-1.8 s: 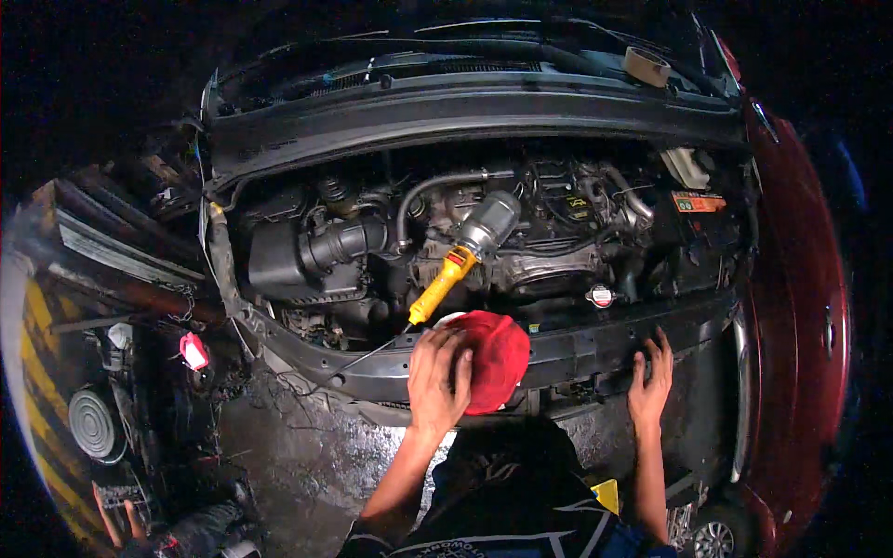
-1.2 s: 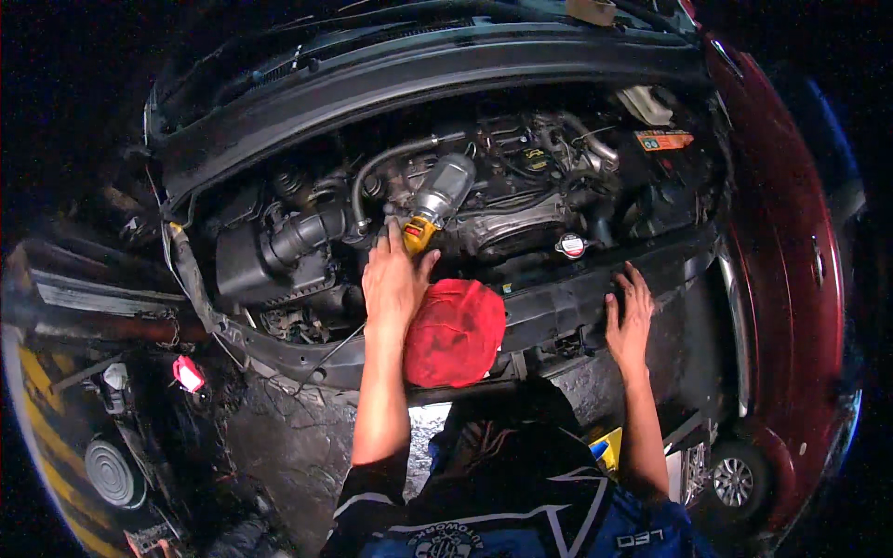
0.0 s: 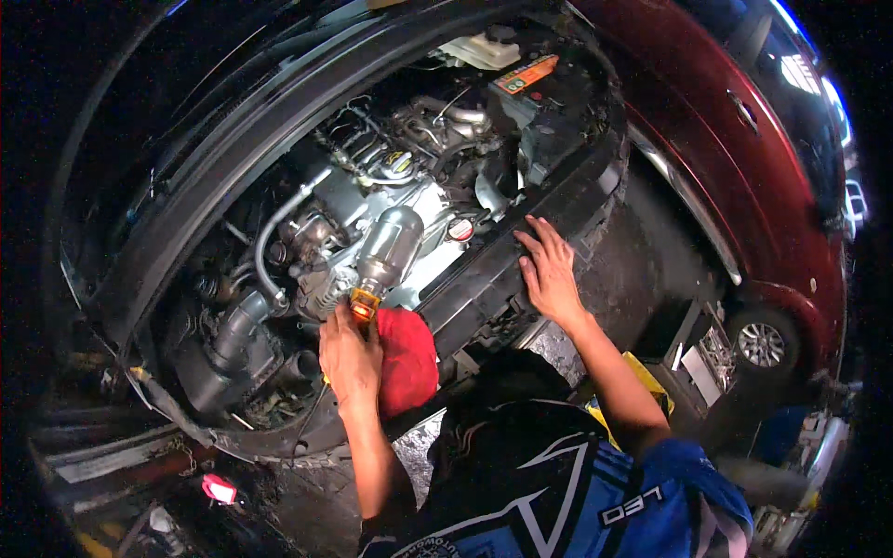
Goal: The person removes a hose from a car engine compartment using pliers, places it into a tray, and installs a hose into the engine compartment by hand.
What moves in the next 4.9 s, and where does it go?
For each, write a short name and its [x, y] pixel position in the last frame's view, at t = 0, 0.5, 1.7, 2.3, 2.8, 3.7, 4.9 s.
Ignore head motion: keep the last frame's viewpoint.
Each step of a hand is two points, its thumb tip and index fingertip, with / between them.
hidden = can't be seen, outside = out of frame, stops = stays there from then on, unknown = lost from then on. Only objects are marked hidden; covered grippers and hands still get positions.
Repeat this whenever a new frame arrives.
work light with yellow handle: [374, 282] [366, 287] [379, 300] [367, 291] stops
left hand: [367, 322]/[342, 301] [366, 324]/[334, 314] [490, 357]/[464, 347] [600, 361]/[601, 339] [535, 385]/[529, 370] [572, 347]/[565, 338] [665, 283]/[656, 278]
right hand: [526, 260]/[522, 233] [524, 261]/[520, 234] [602, 429]/[601, 433] [573, 459]/[571, 455] [574, 452]/[572, 449] [654, 377]/[651, 376] [717, 357]/[714, 362]

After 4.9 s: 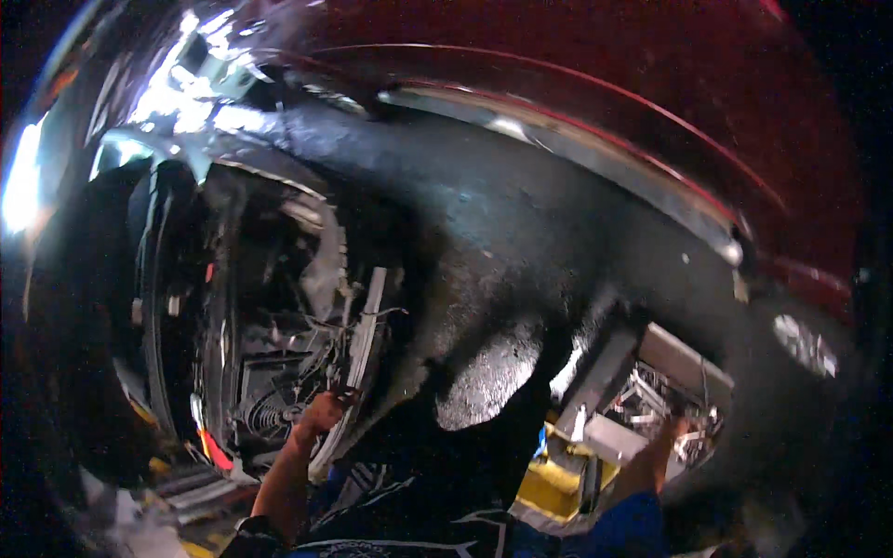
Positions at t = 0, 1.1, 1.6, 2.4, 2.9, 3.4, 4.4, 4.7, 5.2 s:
work light with yellow handle: [199, 424] [199, 424] [199, 424] [207, 420] [205, 404] stops
silver tongue-and-groove pliers: hidden [213, 374] [198, 388] [172, 388] [172, 389] stops
left hand: [344, 408]/[351, 396] [206, 399]/[211, 384] [193, 393]/[199, 386] [205, 428]/[203, 427] [200, 413]/[203, 415] [202, 418]/[204, 418] [205, 418]/[201, 418] [205, 418]/[199, 417] [202, 415]/[193, 412]
right hand: [690, 405]/[688, 409] [229, 381]/[232, 372] [205, 404]/[201, 378] [132, 395]/[148, 383] stops

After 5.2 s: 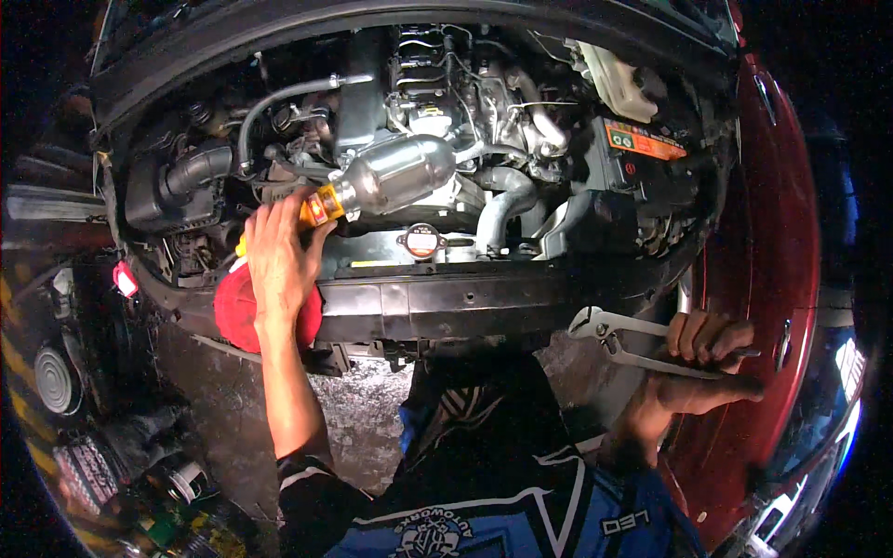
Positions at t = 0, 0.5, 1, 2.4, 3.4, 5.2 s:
work light with yellow handle: [352, 191] [422, 73] [436, 81] stops
silver tongue-and-groove pliers: [650, 346] [649, 347] [662, 352] [490, 216] [458, 241] [484, 251]
left hand: [329, 223]/[307, 188] [397, 96]/[384, 58] [409, 93]/[401, 63] [496, 221]/[507, 208] [451, 228]/[437, 210] [442, 204]/[362, 208]
right hand: [760, 400]/[718, 353] [757, 404]/[716, 354] [755, 402]/[718, 357] [594, 165]/[548, 145] [562, 233]/[488, 192] [553, 254]/[442, 206]

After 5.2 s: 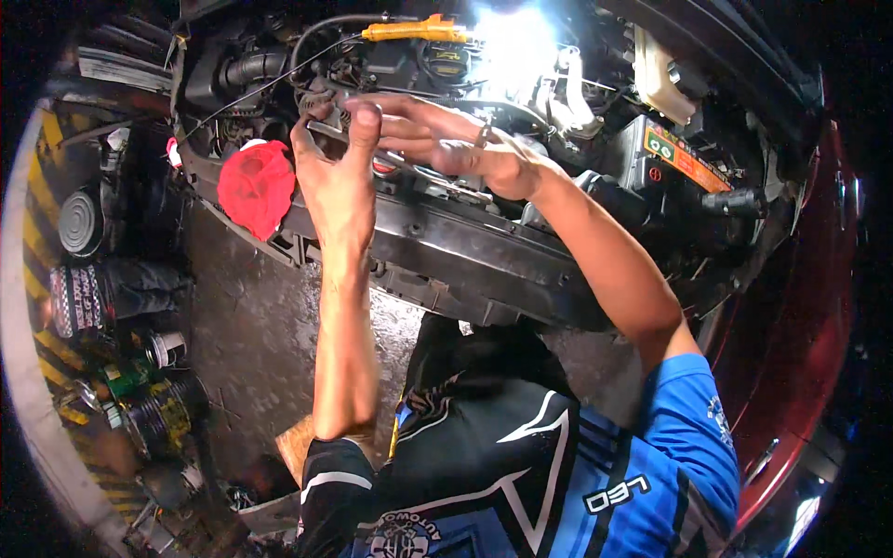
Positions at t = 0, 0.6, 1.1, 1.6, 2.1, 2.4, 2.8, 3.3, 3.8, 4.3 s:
silver tongue-and-groove pliers: [402, 163] [382, 137] [413, 134] [409, 125] [375, 129] [348, 129] [402, 99] [458, 78] [509, 140] [498, 139]
left hand: [369, 109]/[330, 111] [411, 119]/[349, 98] [515, 164]/[338, 90] [433, 96]/[371, 86] [388, 103]/[353, 114] [348, 106]/[327, 120] [410, 73]/[369, 87] [487, 48]/[440, 46] [550, 55]/[513, 24] [527, 42]/[495, 21]
right hand: [430, 162]/[362, 107] [423, 170]/[378, 94] [399, 160]/[383, 132] [381, 145]/[358, 134] [351, 147]/[347, 135] [338, 155]/[332, 143] [394, 119]/[373, 100] [439, 96]/[422, 68] [494, 65]/[484, 45] [472, 78]/[459, 62]

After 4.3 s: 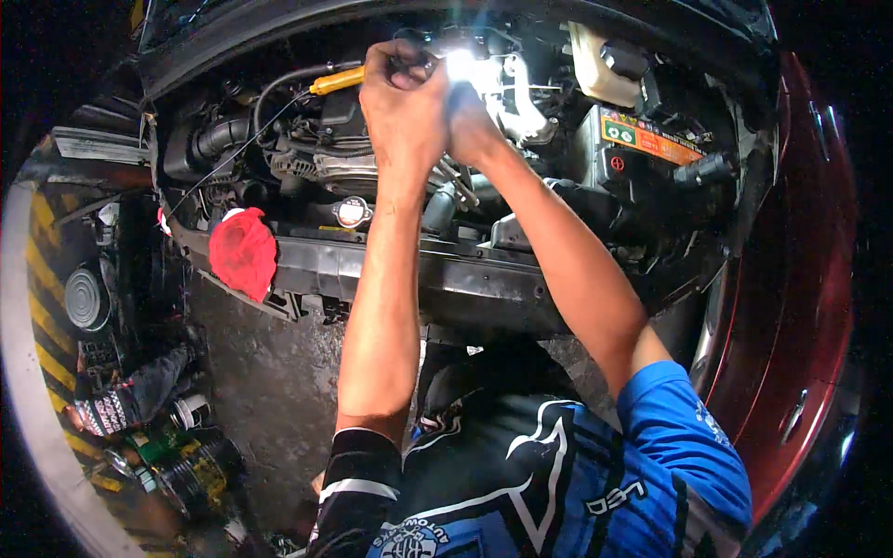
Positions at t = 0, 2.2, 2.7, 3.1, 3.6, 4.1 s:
curved black rubber radiator hose: [442, 204] [442, 204] [442, 204] [474, 185] [486, 182] [484, 175]
left hand: [451, 71]/[417, 57] outside [419, 169]/[417, 167] [460, 203]/[461, 203] [495, 206]/[486, 211] [501, 199]/[508, 190]
right hand: [415, 115]/[400, 102] [519, 220]/[527, 203] [438, 222]/[469, 230] [429, 231]/[464, 239] [423, 227]/[463, 236] [425, 217]/[458, 227]

